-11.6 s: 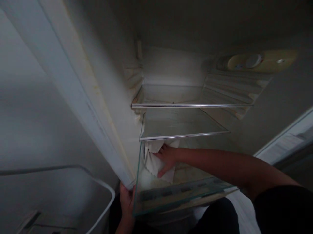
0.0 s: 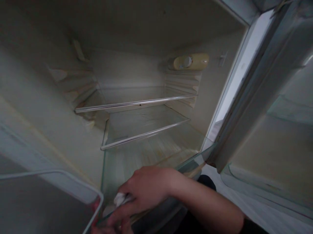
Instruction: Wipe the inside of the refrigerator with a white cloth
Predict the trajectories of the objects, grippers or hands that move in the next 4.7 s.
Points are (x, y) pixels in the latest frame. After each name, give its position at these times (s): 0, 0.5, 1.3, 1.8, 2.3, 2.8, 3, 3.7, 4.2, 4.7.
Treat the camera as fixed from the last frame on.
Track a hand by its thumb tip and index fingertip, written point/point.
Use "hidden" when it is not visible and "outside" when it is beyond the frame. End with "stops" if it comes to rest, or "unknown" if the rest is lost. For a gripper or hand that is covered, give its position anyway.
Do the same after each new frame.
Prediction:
white cloth: (120, 199) (148, 169) (205, 145) (178, 136) (174, 129) (124, 153) (124, 156) (173, 136) (123, 154) (153, 159)
clear plastic fridge drawer: hidden hidden (159, 155) (149, 132) stops
right hand: (117, 220)/(133, 208) (154, 187)/(149, 171) (192, 154)/(192, 147) (177, 143)/(174, 138) (167, 135)/(177, 122) (120, 166)/(111, 163) (124, 166)/(116, 164) (163, 142)/(176, 129) (115, 178)/(108, 165) (153, 168)/(144, 162)

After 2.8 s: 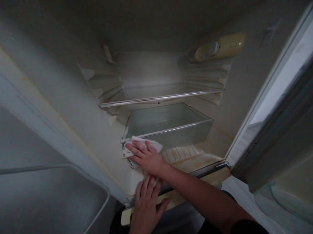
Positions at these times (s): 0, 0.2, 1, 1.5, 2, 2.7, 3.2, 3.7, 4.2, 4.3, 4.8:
white cloth: (140, 149) (140, 152) (191, 137) (139, 151) (167, 159) (145, 170) (173, 166) (206, 157) (155, 170) (166, 166) (200, 155)
left hand: (164, 198)/(160, 179) (164, 197)/(161, 178) (164, 196)/(162, 177) (166, 199)/(160, 185) (164, 197)/(162, 179) (151, 200)/(148, 183) (158, 196)/(156, 180) (160, 194)/(158, 178) (161, 203)/(159, 183) (161, 201)/(162, 183) (163, 200)/(163, 183)
right hand: (135, 162)/(129, 157) (139, 162)/(132, 158) (179, 143)/(194, 130) (131, 171)/(126, 158) (166, 170)/(158, 162) (139, 199)/(131, 182) (163, 185)/(158, 169) (196, 164)/(195, 153) (150, 196)/(144, 175) (160, 185)/(157, 164) (196, 160)/(198, 148)

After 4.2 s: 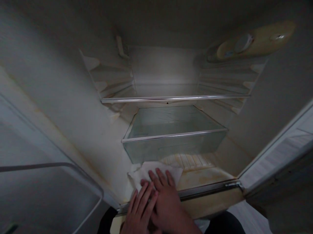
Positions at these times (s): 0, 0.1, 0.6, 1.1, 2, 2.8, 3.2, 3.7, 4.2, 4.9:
white cloth: (156, 177) (168, 174) (208, 168) (209, 168) (163, 175) (143, 179) (143, 179) (143, 180) (208, 165) (163, 176)
left hand: (157, 216)/(158, 193) (158, 214)/(161, 194) (160, 212)/(162, 194) (160, 213)/(162, 193) (158, 214)/(158, 203) (156, 223)/(160, 205) (160, 229)/(160, 204) (156, 217)/(161, 204) (160, 209)/(160, 197) (160, 216)/(158, 206)
right hand: (147, 207)/(143, 180) (159, 195)/(159, 170) (204, 172)/(207, 159) (204, 172)/(207, 159) (155, 189)/(157, 169) (138, 192)/(137, 183) (138, 193)/(137, 184) (139, 195)/(137, 184) (202, 170)/(207, 159) (156, 196)/(158, 175)

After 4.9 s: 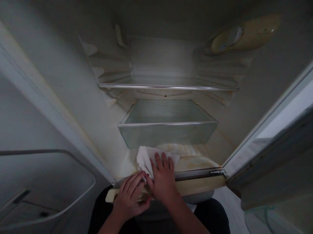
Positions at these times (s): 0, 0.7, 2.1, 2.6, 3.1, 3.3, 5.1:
white cloth: (154, 161) (155, 167) (153, 168) (164, 214) outside outside hidden
left hand: (148, 192)/(146, 184) (147, 191)/(147, 181) (142, 195)/(143, 180) outside/(162, 225) outside outside unknown
right hand: (146, 175)/(149, 159) (150, 182)/(152, 163) (144, 180)/(151, 162) unknown

